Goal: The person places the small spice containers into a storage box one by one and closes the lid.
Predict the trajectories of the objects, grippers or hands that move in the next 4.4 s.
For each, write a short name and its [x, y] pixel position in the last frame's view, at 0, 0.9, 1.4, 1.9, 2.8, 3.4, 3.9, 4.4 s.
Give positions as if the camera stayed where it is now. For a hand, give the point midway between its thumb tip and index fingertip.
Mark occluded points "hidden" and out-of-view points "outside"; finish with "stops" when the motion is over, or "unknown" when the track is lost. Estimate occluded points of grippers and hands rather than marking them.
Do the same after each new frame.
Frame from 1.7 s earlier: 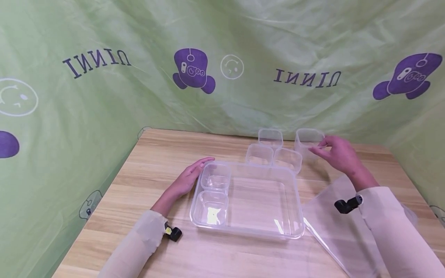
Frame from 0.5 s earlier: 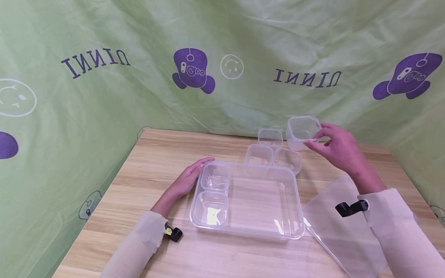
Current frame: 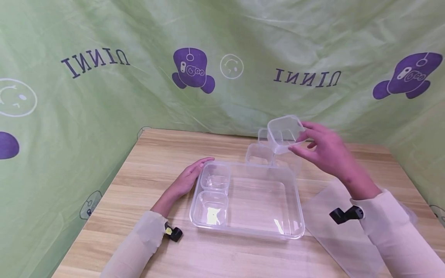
small clear plastic spice container: [286, 134] [259, 160] [249, 178] [247, 185] [244, 187] [244, 184] stops
right hand: [296, 148] [274, 173] [264, 191] [261, 193] [259, 182] [258, 177] stops

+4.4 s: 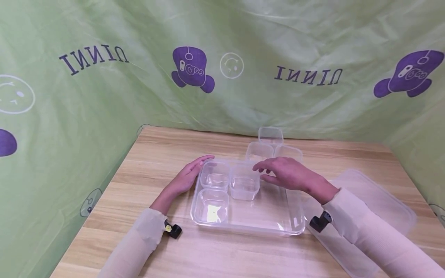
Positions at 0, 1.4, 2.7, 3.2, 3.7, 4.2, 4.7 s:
right hand: [258, 175] [298, 154] [294, 163] [294, 166] [295, 161] [297, 166] [299, 169]

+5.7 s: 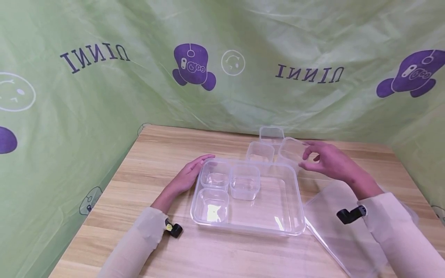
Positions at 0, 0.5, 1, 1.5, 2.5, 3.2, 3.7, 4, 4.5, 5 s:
small clear plastic spice container: [293, 154] [292, 149] [292, 147] [286, 155] [268, 178] [258, 191] [251, 197] [249, 201] [248, 205] [247, 207]
right hand: [304, 165] [305, 160] [307, 159] [304, 169] [287, 191] [276, 205] [270, 211] [268, 215] [265, 219] [262, 221]

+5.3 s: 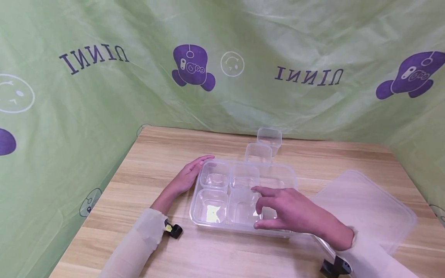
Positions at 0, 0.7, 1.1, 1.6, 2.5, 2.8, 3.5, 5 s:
right hand: [259, 223] [256, 224] [254, 221] [254, 219] [264, 187] [271, 181] [280, 162] [276, 145]

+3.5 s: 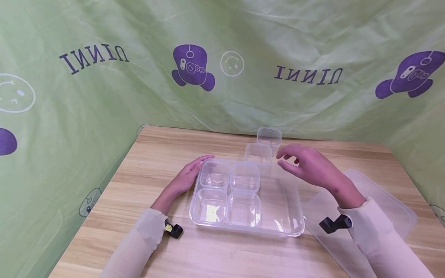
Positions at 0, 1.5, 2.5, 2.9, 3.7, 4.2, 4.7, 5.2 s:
small clear plastic spice container: [268, 140] [268, 140] [269, 140] [270, 141] [273, 142] [277, 139] [284, 139] [290, 139]
right hand: [280, 162] [276, 145] [277, 150] [279, 150] [281, 149] [286, 147] [293, 149] [301, 151]

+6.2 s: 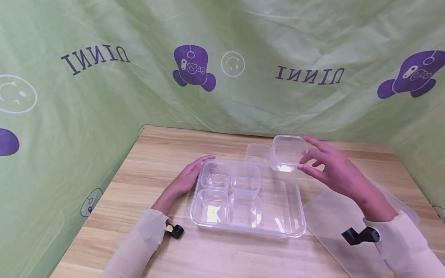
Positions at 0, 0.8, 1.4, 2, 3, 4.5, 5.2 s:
small clear plastic spice container: [289, 154] [282, 166] [280, 174] [278, 180] [277, 183] stops
right hand: [304, 170] [298, 182] [296, 191] [293, 196] [290, 199] [286, 199] [283, 189]

